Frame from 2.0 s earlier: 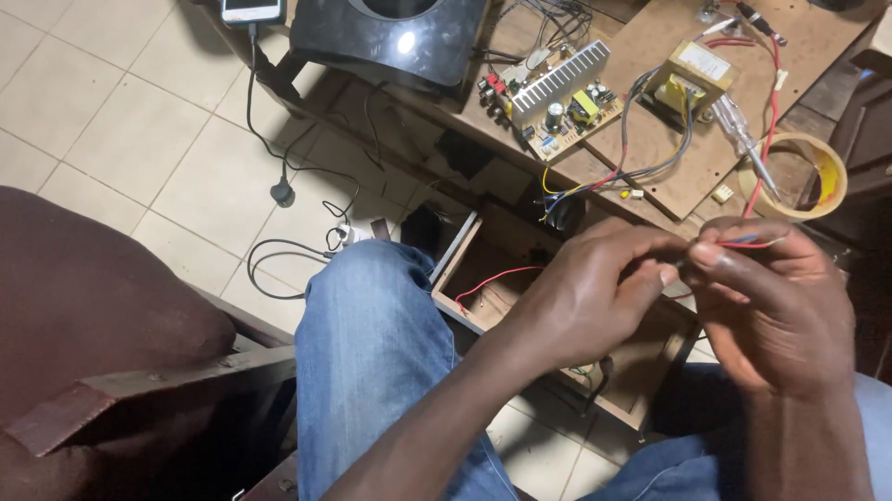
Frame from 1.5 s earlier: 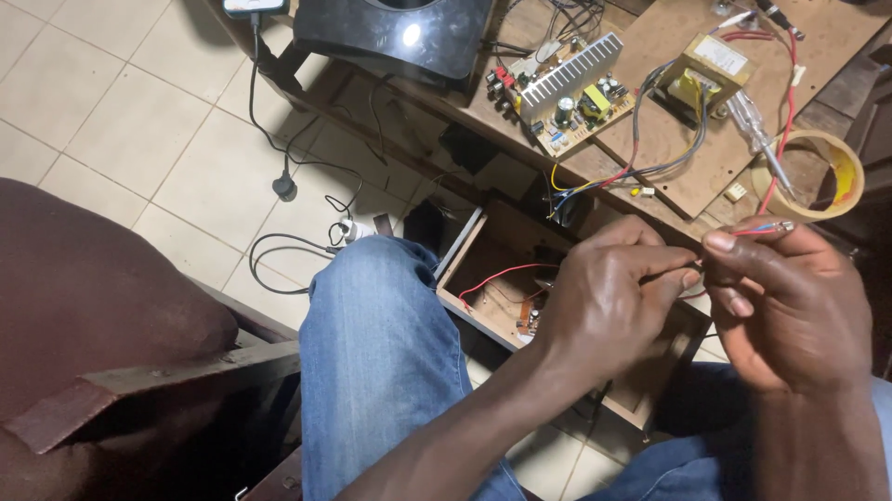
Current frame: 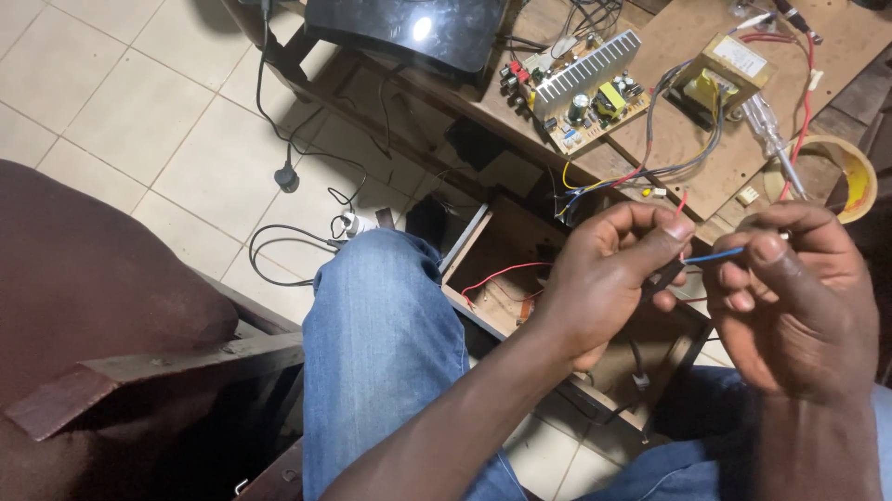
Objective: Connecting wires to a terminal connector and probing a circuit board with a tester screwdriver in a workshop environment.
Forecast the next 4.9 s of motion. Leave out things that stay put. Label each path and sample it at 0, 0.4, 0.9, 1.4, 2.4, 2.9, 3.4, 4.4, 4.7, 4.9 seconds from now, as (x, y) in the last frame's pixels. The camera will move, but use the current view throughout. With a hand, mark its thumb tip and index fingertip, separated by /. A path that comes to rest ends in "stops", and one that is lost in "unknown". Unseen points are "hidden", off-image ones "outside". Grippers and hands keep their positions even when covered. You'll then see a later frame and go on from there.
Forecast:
black power cable with red and blue wire ends: (672, 271) (679, 269) (677, 278) (671, 283) (648, 219) (638, 216) (637, 220) (588, 212) (575, 227) (564, 235)
left hand: (686, 229)/(684, 234) (687, 236)/(675, 222) (682, 220)/(650, 208) (649, 197)/(655, 175) (538, 169)/(522, 154) (538, 170)/(532, 146) (539, 172)/(533, 146) (551, 155)/(562, 141) (581, 155)/(587, 145) (589, 159)/(592, 148)
right hand: (756, 244)/(765, 223) (679, 263)/(692, 234) (678, 257)/(689, 241) (676, 228)/(677, 226) (610, 128)/(619, 114) (604, 124)/(607, 115) (600, 128)/(606, 117) (596, 130)/(600, 128) (591, 158)/(601, 149) (590, 175)/(595, 169)

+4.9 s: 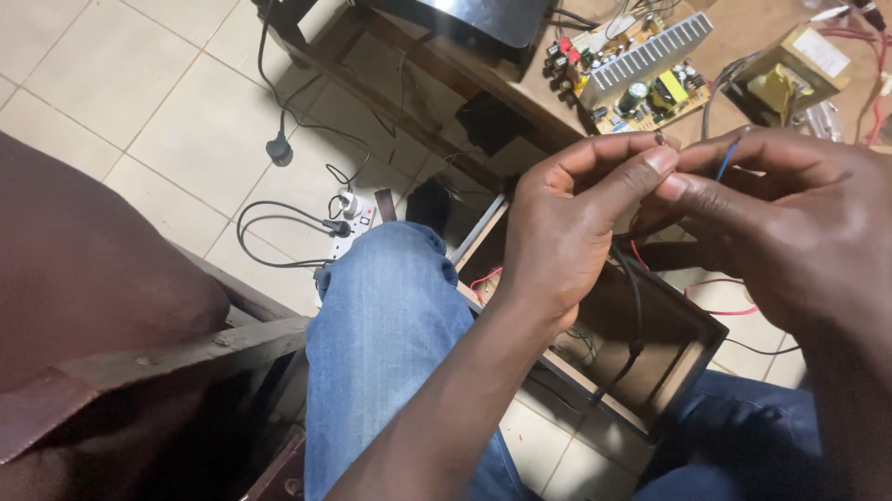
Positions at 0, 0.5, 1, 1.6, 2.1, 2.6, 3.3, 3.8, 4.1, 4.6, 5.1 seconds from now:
black power cable with red and blue wire ends: (620, 244) (636, 259) (645, 260) (608, 252) (592, 249) (591, 240) (597, 243) (602, 243) (605, 244) (599, 269) (627, 229)
small cream terminal connector: (812, 208) (812, 208) (812, 208) (805, 179) (752, 123) hidden hidden hidden (647, 132) (654, 137) (669, 133)
left hand: (667, 161)/(663, 146) (676, 167)/(674, 158) (662, 163)/(660, 156) (620, 144)/(626, 148) (603, 132)/(610, 137) (605, 144)/(607, 148) (607, 149)/(611, 148) (629, 151)/(633, 156) (639, 160)/(641, 168) (644, 165)/(644, 165) (649, 160)/(645, 165)
right hand: (658, 178)/(663, 170) (809, 176)/(823, 164) (785, 218)/(803, 201) (808, 196)/(817, 160) (774, 133)/(775, 106) (666, 115)/(670, 106) (633, 134)/(634, 111) (644, 136)/(657, 124) (651, 149)/(662, 125) (657, 147)/(676, 124) (671, 149)/(691, 119)

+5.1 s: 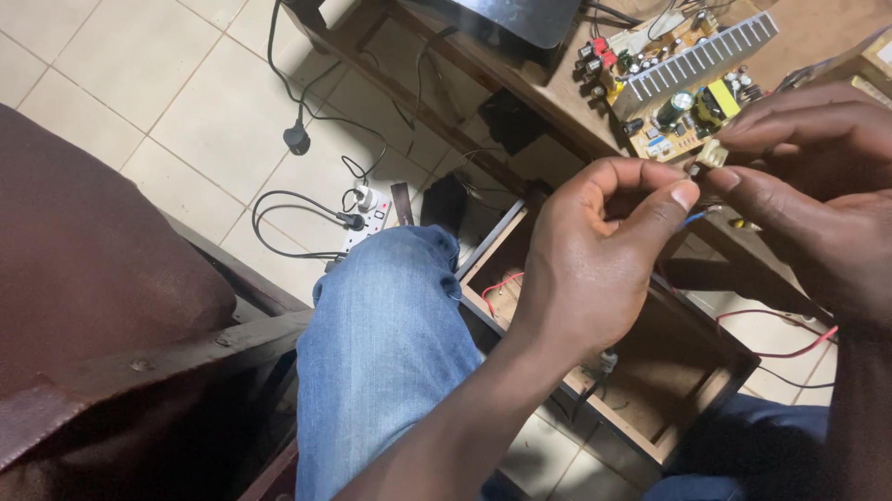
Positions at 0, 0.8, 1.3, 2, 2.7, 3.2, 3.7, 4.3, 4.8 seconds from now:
black power cable with red and blue wire ends: (655, 264) (615, 252) (607, 248) (612, 247) (615, 248) (642, 232) (651, 232) (667, 205) (680, 206)
small cream terminal connector: (712, 153) (692, 179) (676, 198) (731, 181) (737, 182) (768, 163) hidden hidden hidden
left hand: (688, 189)/(682, 193) (617, 156)/(606, 161) (629, 161)/(610, 166) (657, 162)/(646, 140) (660, 162)/(647, 147) (663, 162)/(675, 134) (636, 157)/(614, 149) (644, 164)/(635, 159) (638, 169)/(634, 163)
right hand: (714, 172)/(741, 139) (603, 208)/(666, 211) (628, 175)/(682, 212) (651, 169)/(756, 119) (662, 164)/(752, 137) (716, 161)/(779, 126) (697, 158)/(710, 140) (682, 161)/(728, 190) (712, 134)/(729, 124)

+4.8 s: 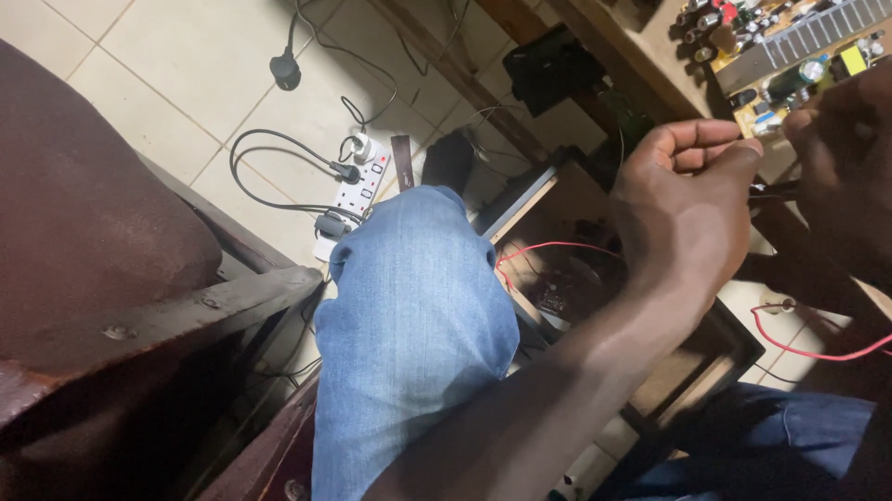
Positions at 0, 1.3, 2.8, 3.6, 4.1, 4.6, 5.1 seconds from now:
black power cable with red and blue wire ends: (762, 192) (743, 198) (775, 200) (770, 197) (774, 195) (773, 196) (768, 190)
left hand: (749, 145)/(737, 137) (742, 147)/(731, 135) (779, 151)/(779, 153) (777, 148)/(770, 149) (778, 145)/(772, 149) (777, 144)/(771, 148) (769, 150)/(771, 155)
right hand: (797, 113)/(824, 104) (838, 110)/(836, 110) (830, 143)/(840, 134) (809, 131)/(793, 122) (760, 192)/(797, 137) (773, 190)/(852, 182) (818, 113)/(812, 100)

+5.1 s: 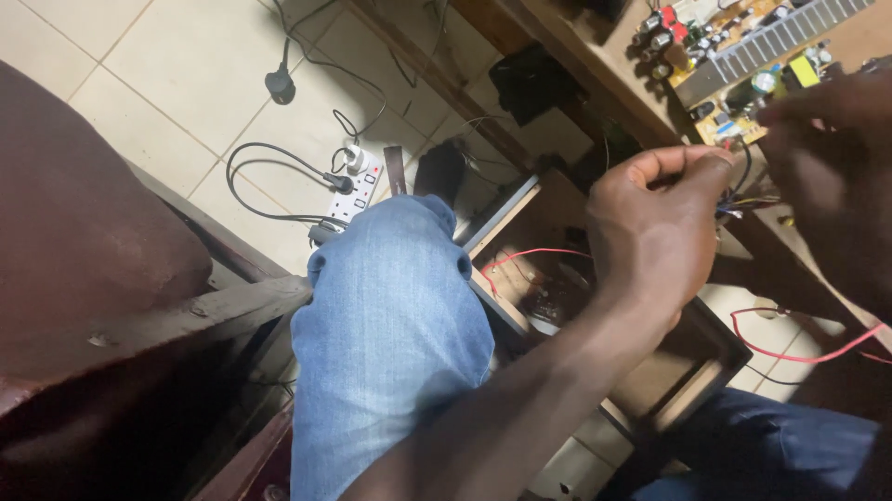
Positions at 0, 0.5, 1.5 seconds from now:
right hand: (778, 123)/(771, 111) (743, 173)/(740, 153) (731, 171)/(757, 132)

